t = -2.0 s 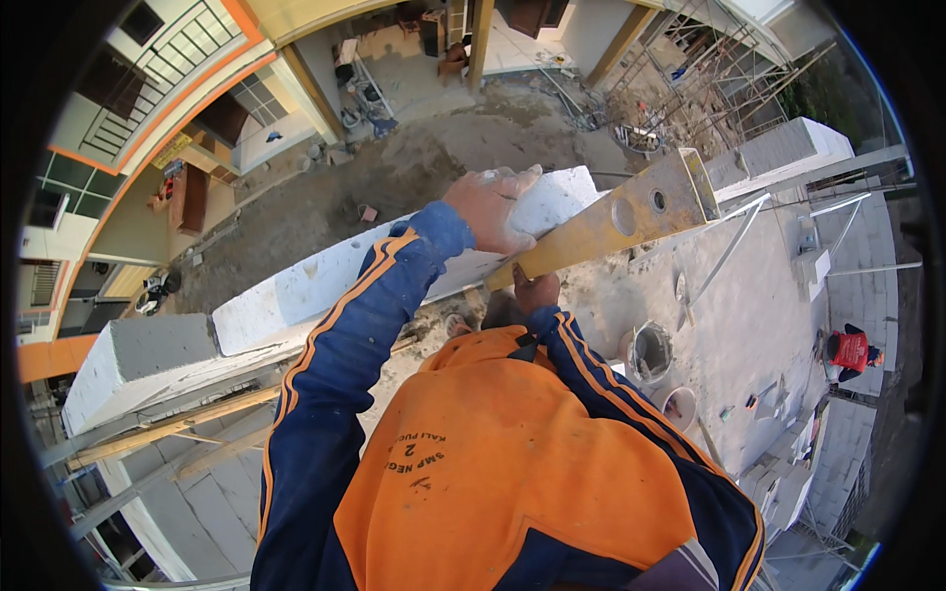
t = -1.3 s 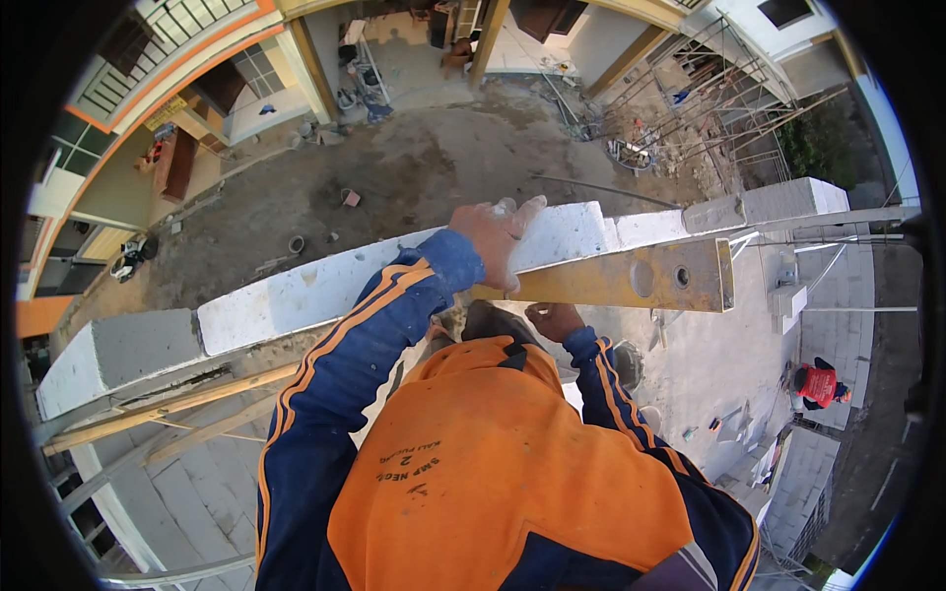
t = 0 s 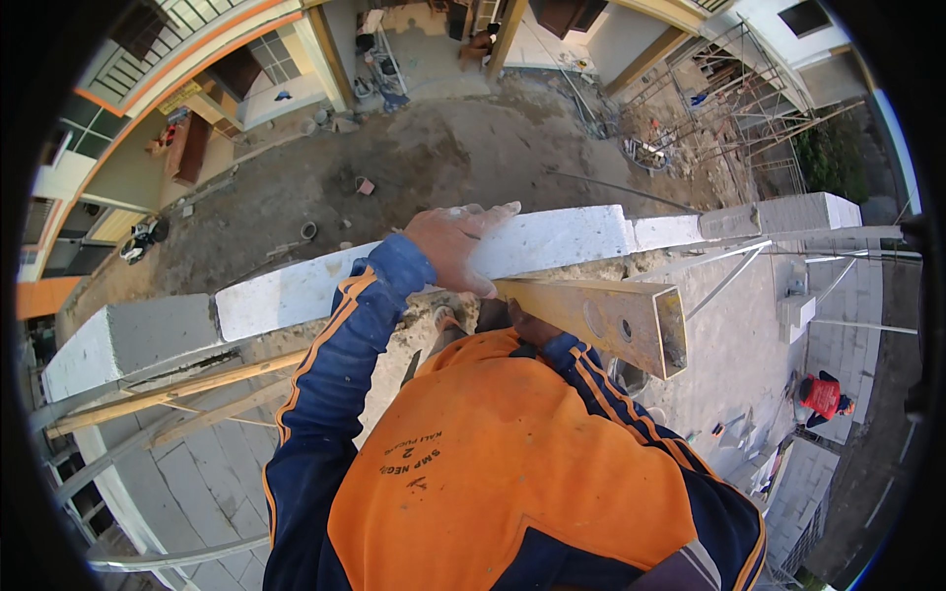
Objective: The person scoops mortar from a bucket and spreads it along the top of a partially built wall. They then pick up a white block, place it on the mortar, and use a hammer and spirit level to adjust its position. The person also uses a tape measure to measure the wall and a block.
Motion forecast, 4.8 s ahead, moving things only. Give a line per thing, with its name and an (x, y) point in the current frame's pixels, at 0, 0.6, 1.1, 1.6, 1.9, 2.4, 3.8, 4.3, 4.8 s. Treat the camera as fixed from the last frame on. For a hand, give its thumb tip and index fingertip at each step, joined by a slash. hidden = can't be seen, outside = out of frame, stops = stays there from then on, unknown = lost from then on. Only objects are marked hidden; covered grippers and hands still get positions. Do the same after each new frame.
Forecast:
yellow spirit level: (576, 309) (579, 289) (579, 289) (574, 287) (574, 284) (574, 280) (292, 346) (276, 326) (272, 339)
left hand: (484, 294)/(510, 208) (488, 291)/(510, 207) (488, 288)/(508, 208) (482, 285)/(506, 209) (489, 288)/(523, 215) (476, 288)/(505, 209) (331, 355)/(320, 354) (311, 330)/(301, 330) (310, 334)/(298, 335)
right hand: (512, 300)/(513, 294) (504, 296)/(510, 288) (503, 298)/(508, 287) (499, 296)/(507, 289) (497, 293)/(505, 282) (501, 299)/(509, 287) (407, 266)/(378, 206) (414, 278)/(390, 216) (412, 281)/(390, 220)

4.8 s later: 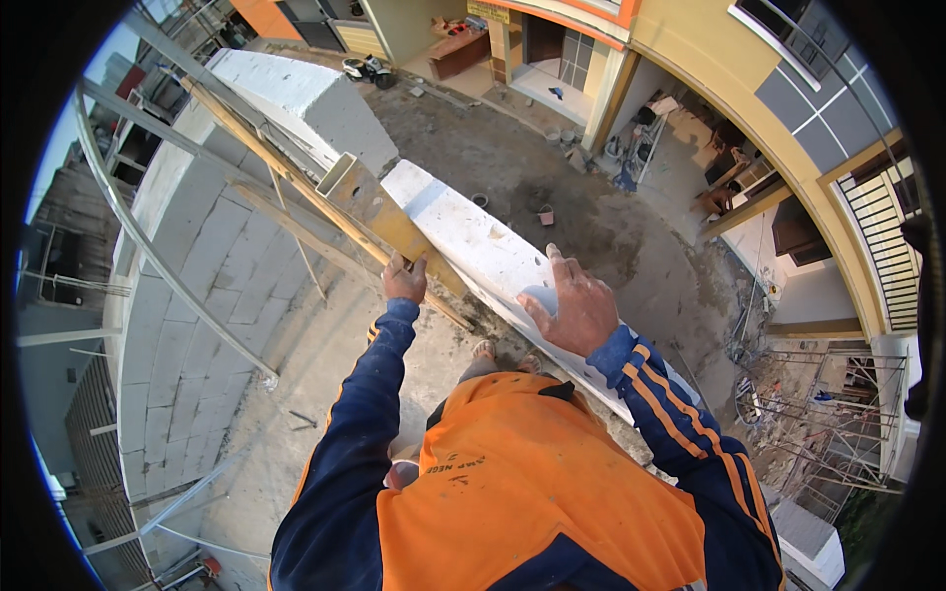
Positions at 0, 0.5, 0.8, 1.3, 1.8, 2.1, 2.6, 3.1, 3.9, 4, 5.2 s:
yellow spirit level: (396, 229) (396, 230) (392, 226) (397, 230) (402, 227) (405, 222) (477, 318) (553, 474) outside outside (399, 527)
claw hammer with wooden handle: hidden hidden hidden hidden hidden hidden hidden hidden outside outside (351, 538)
left hand: (423, 257)/(414, 248) (423, 255)/(414, 248) (418, 250)/(410, 245) (421, 254)/(412, 251) (421, 254)/(411, 251) (423, 252)/(413, 248) (471, 325)/(473, 310) (513, 460)/(534, 450) outside outside (420, 443)/(425, 419)
right hand: (531, 300)/(559, 249) (531, 298)/(559, 249) (533, 299)/(559, 249) (529, 300)/(559, 247) (486, 301)/(503, 222) (490, 308)/(498, 239) (528, 396)/(532, 386) (494, 447)/(534, 452) outside outside (354, 537)/(341, 529)

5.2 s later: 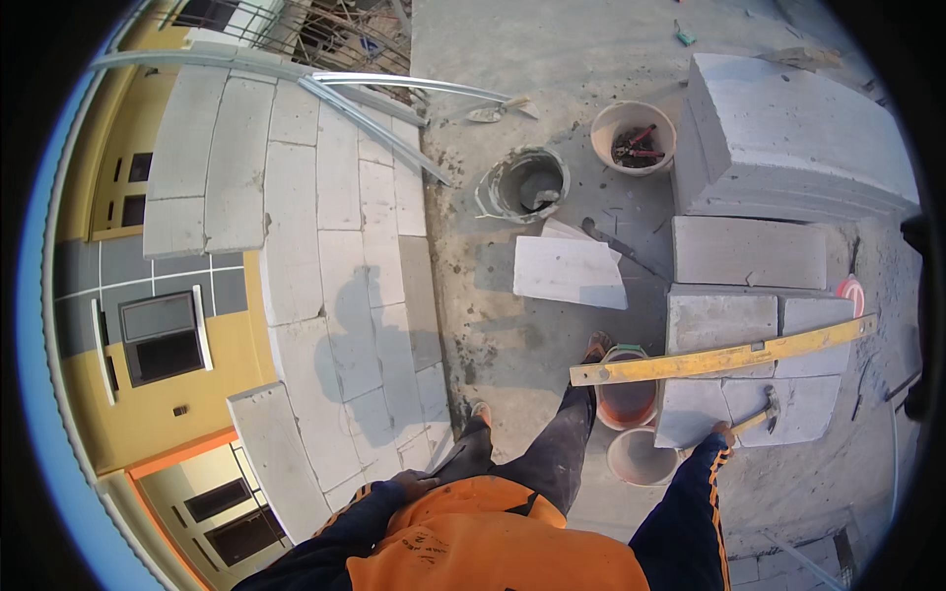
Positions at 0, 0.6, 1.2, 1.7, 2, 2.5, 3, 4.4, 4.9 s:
claw hammer with wooden handle: (746, 424) (550, 423) (279, 370) (267, 375) (261, 379) (213, 402) (241, 483) (484, 400) (602, 301)
left hand: (437, 482)/(432, 480) (396, 461)/(377, 446) (288, 467)/(255, 459) (284, 469)/(255, 461) (283, 469)/(254, 462) (299, 496)/(272, 501) (307, 506)/(280, 511) (275, 442)/(249, 431) (283, 398)/(280, 396)
right hand: (740, 423)/(739, 445) (709, 411)/(713, 417) (297, 371)/(302, 347) (279, 369)/(281, 355) (272, 373)/(274, 358) (229, 396)/(219, 373) (255, 472)/(245, 474) (488, 412)/(504, 405) (590, 330)/(629, 308)

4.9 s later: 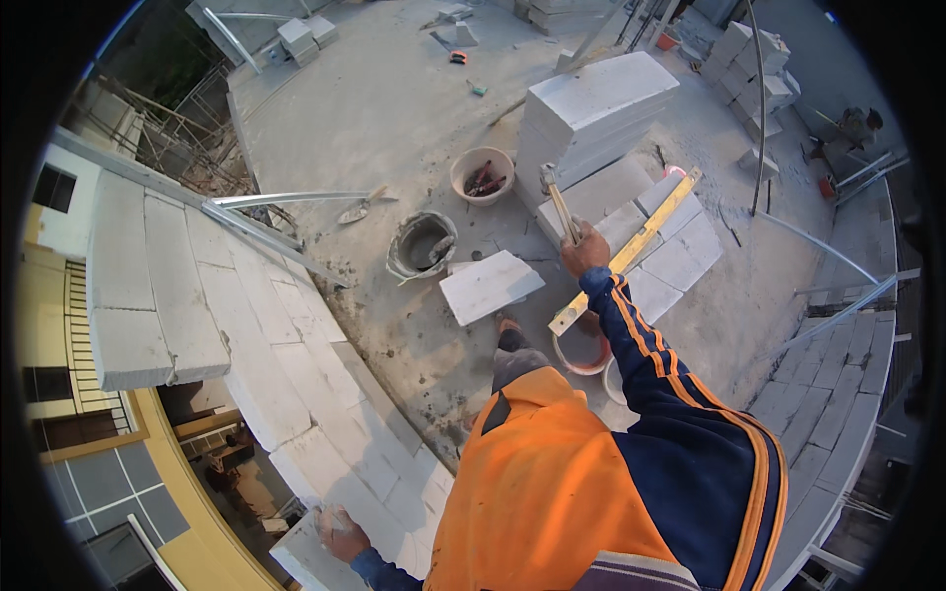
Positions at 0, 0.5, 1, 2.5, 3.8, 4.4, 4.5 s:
claw hammer with wooden handle: (565, 216) (573, 116) (572, 136) stops
left hand: (341, 504)/(331, 511) (482, 499)/(473, 498) (385, 346)/(370, 346) (272, 212)/(276, 217) (339, 122)/(337, 128) (343, 90)/(339, 103) (350, 84)/(346, 97)
right hand: (567, 240)/(576, 219) (567, 136)/(576, 127) (400, 338)/(396, 346) (419, 268)/(428, 271) (446, 148)/(453, 153) (464, 93)/(476, 98) (465, 93)/(480, 96)

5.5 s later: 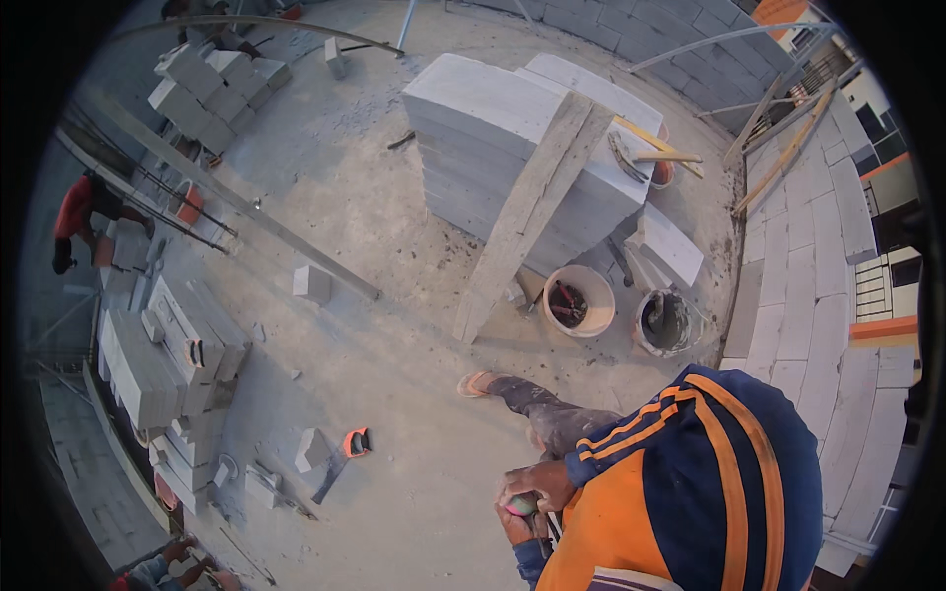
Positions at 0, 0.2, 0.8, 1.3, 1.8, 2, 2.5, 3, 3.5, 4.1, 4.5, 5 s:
teal and pink tape measure: (522, 504) (509, 486) (639, 358) (744, 365) (746, 438) (737, 468) (738, 438) (731, 382) (730, 348) (727, 283) (735, 283) (753, 291)
left hand: (498, 498)/(507, 482) (525, 492)/(526, 472) (710, 351)/(708, 351) (812, 342)/(805, 345) (853, 276)/(851, 275) (858, 229)/(857, 230) (834, 244)/(829, 246) (833, 254)/(827, 256) (835, 254)/(830, 258) (837, 257)/(831, 261) (847, 258)/(840, 262) (862, 250)/(854, 257)
right hand: (535, 510)/(501, 504) (534, 483)/(535, 468) (747, 372)/(730, 353) (814, 359)/(806, 354) (764, 429)/(760, 434) (715, 470)/(716, 473) (742, 445)/(736, 442) (771, 381)/(768, 374) (770, 352)/(765, 347) (782, 294)/(773, 291) stops

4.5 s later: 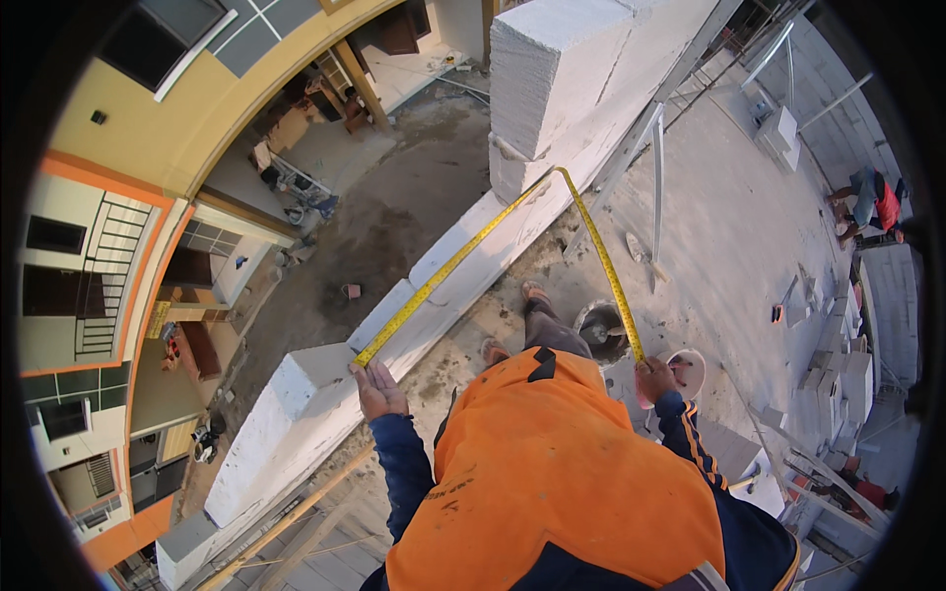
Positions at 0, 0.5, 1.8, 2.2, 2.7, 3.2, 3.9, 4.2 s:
teal and pink tape measure: (645, 381) (647, 378) (641, 403) (629, 467) (590, 540) (509, 582) outside (479, 567)
left hand: (348, 366)/(358, 357) (326, 385)/(337, 367) (307, 350)/(314, 335) (393, 189)/(398, 180) (561, 38)/(572, 41) (745, 62)/(758, 73) (780, 480)/(780, 467) (580, 573)/(582, 557)
right hand: (641, 364)/(641, 367) (646, 358)/(646, 361) (630, 400)/(632, 393) (613, 461)/(611, 457) (566, 519)/(568, 518) (482, 548)/(483, 544) (477, 579)/(474, 573) (495, 568)/(493, 563)

